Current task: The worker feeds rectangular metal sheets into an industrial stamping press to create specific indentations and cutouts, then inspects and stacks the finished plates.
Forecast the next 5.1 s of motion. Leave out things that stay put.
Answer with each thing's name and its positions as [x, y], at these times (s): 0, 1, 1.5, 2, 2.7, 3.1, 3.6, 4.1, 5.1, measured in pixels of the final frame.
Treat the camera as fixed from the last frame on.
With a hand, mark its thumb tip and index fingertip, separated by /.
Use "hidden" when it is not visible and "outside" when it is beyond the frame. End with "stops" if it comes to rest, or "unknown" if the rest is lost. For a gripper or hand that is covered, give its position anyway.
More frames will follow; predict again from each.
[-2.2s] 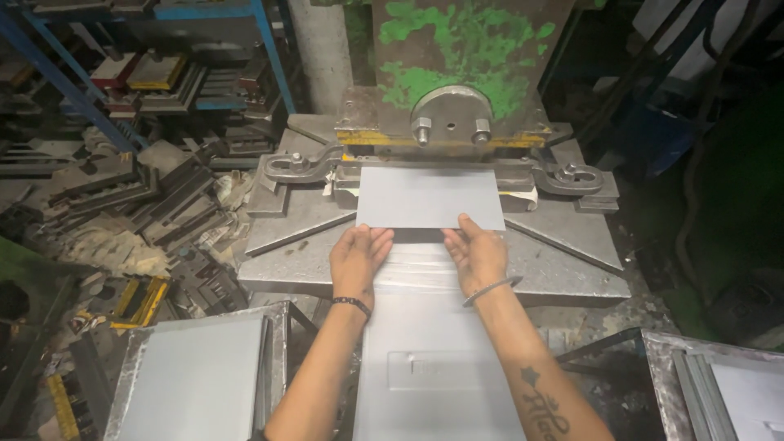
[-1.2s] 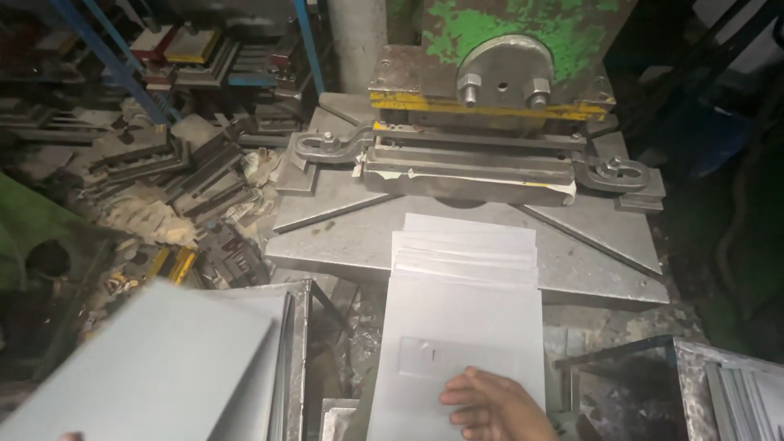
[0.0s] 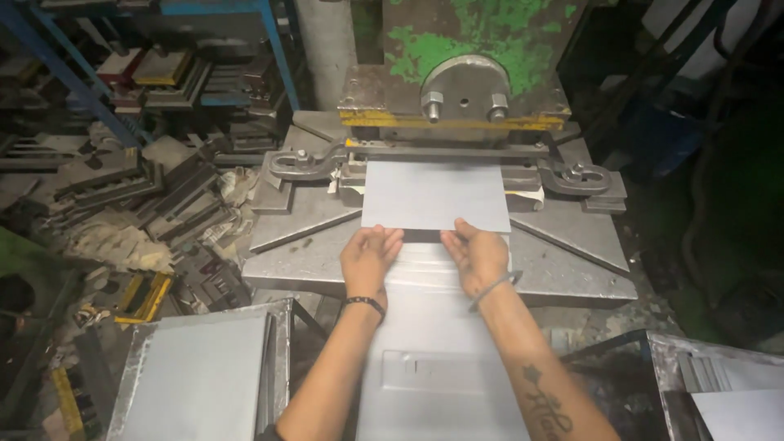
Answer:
grey metal sheet: [435, 196] [467, 224] [462, 382] stops
grey metal sheet: [196, 382] [196, 382] hidden hidden [447, 202] [437, 198] [439, 198] [451, 275] [436, 284]
left hand: [379, 228]/[387, 233] [267, 289]/[246, 281] unknown
right hand: [460, 224]/[460, 223] [456, 270]/[447, 267] [459, 405]/[443, 427] [410, 436]/[402, 410] [464, 222]/[461, 220] [454, 219]/[453, 220] [458, 214]/[455, 213] [478, 369]/[465, 360] [463, 384]/[455, 375]

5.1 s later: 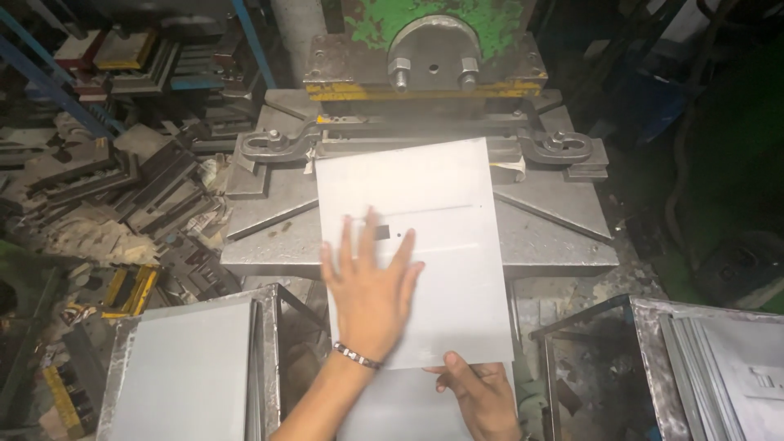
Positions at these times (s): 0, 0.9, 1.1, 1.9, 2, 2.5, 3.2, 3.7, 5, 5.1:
grey metal sheet: [416, 257] [431, 252] [431, 251] [426, 334] stops
small metal pin: hidden hidden hidden hidden hidden [486, 116] [484, 131] [495, 167] [450, 177] [448, 179]
left hand: [419, 267]/[405, 229] [429, 279]/[432, 249] [425, 277]/[424, 250] [372, 271]/[328, 241] [381, 281]/[335, 252] [378, 281]/[337, 256] [376, 256]/[343, 231] [465, 140]/[457, 120] [440, 184]/[445, 177] [440, 185]/[446, 174]
right hand: [450, 355]/[441, 347] [465, 349]/[460, 330] [465, 348]/[461, 330] [497, 347]/[484, 354] [493, 308]/[480, 314] [479, 126]/[482, 116] [489, 139]/[488, 135] [502, 174]/[502, 169] [462, 183]/[460, 172] [459, 184]/[458, 173]

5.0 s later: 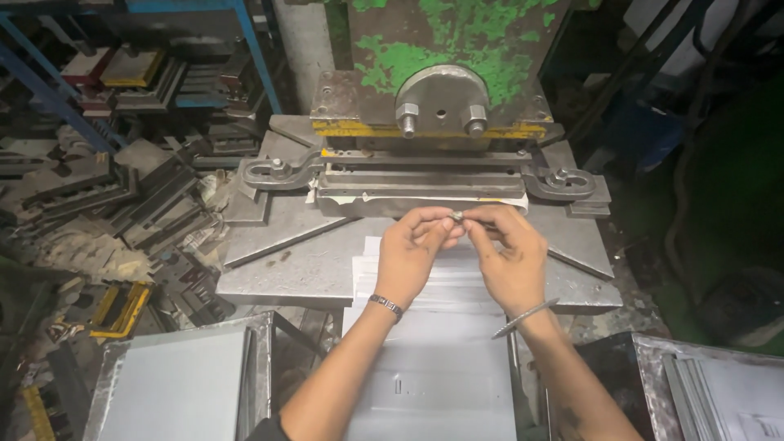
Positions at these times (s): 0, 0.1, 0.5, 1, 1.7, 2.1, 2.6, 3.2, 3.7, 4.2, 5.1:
small metal pin: [457, 216] [455, 217] [454, 224] [451, 231] [452, 231] [453, 234] [449, 238] [455, 248] [457, 247] [459, 245] hidden
left hand: [447, 222]/[452, 214] [447, 223]/[452, 211] [448, 227]/[452, 214] [444, 225]/[449, 225] [450, 241]/[452, 227] [450, 243]/[450, 231] [447, 244]/[442, 237] [448, 251]/[446, 248] [451, 249]/[449, 243] [453, 241]/[451, 236] [392, 258]/[392, 245]
right hand: [470, 223]/[468, 212] [467, 224]/[465, 213] [467, 228]/[467, 218] [461, 237]/[461, 229] [463, 239]/[460, 231] [462, 240]/[470, 227] [466, 245]/[467, 226] [464, 245]/[464, 243] [465, 252]/[462, 248] [470, 243]/[466, 240] [481, 172]/[476, 160]

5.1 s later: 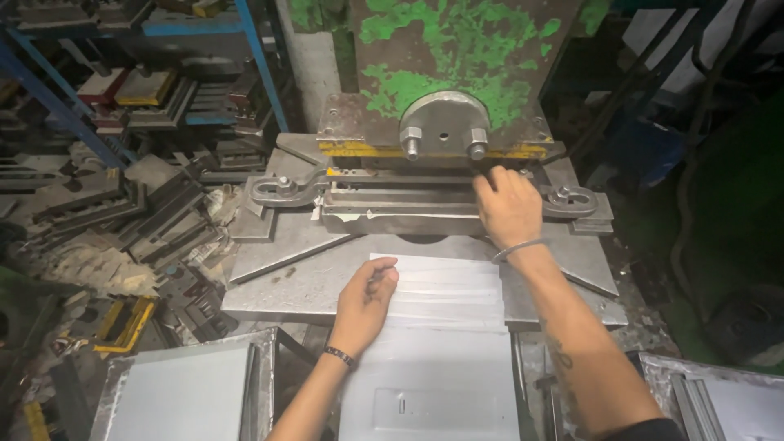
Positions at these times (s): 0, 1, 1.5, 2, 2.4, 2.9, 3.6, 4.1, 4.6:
grey metal sheet: [181, 397] [181, 397] [273, 356] [366, 315] [441, 281] [426, 230] [420, 225] [424, 268] [430, 308]
left hand: [395, 277]/[394, 264] [264, 323]/[247, 314] unknown
right hand: [483, 192]/[478, 181] [484, 193]/[489, 185] [477, 321]/[475, 316] outside/[402, 434] [475, 348]/[472, 339] [449, 243]/[451, 242] [443, 239]/[444, 243] [451, 319]/[443, 316] [461, 414]/[451, 418]

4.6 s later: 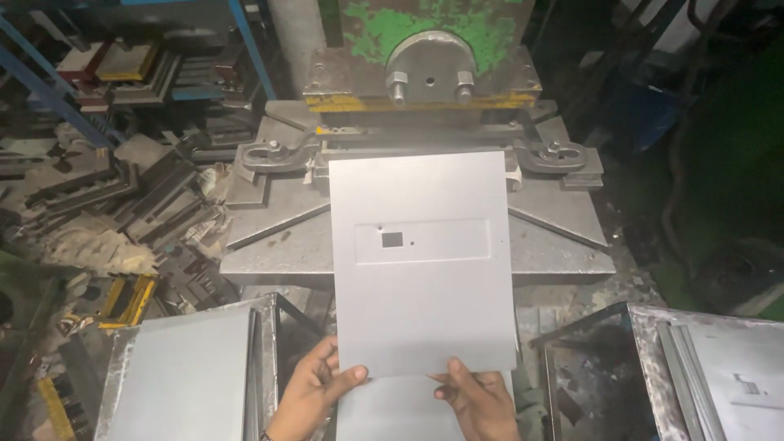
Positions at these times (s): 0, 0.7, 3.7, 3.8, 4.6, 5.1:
grey metal sheet: [423, 261] [421, 274] [419, 357] stops
grey metal sheet: [187, 377] [187, 377] hidden hidden [420, 181] [412, 180]
left hand: [362, 365]/[357, 334] [408, 319]/[407, 279] unknown
right hand: [455, 363]/[445, 367] [460, 374]/[457, 360] [413, 404]/[404, 411] [404, 401]/[396, 388] [453, 204]/[453, 199] [442, 203]/[444, 202]

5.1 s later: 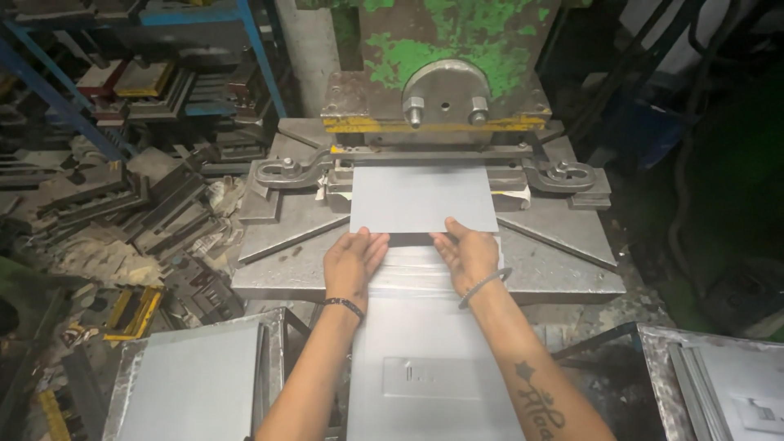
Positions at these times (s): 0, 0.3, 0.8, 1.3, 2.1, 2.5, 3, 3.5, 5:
grey metal sheet: [423, 200] [422, 200] [432, 242] [429, 304] [424, 299] [432, 301] [451, 297] [461, 294] [450, 292]
left hand: [363, 229]/[375, 235] [363, 227]/[371, 232] [255, 303]/[239, 301] [258, 341]/[246, 325] [473, 340]/[478, 302] [487, 339]/[493, 303] [429, 322]/[433, 295] [386, 310]/[388, 286] [482, 337]/[495, 305]
right hand: [451, 222]/[452, 221] [452, 219]/[451, 220] [454, 310]/[441, 310] [461, 408]/[462, 382] [457, 415]/[448, 398] [462, 416]/[452, 396] [473, 404]/[474, 381] [484, 397]/[483, 379] [472, 416]/[469, 395]

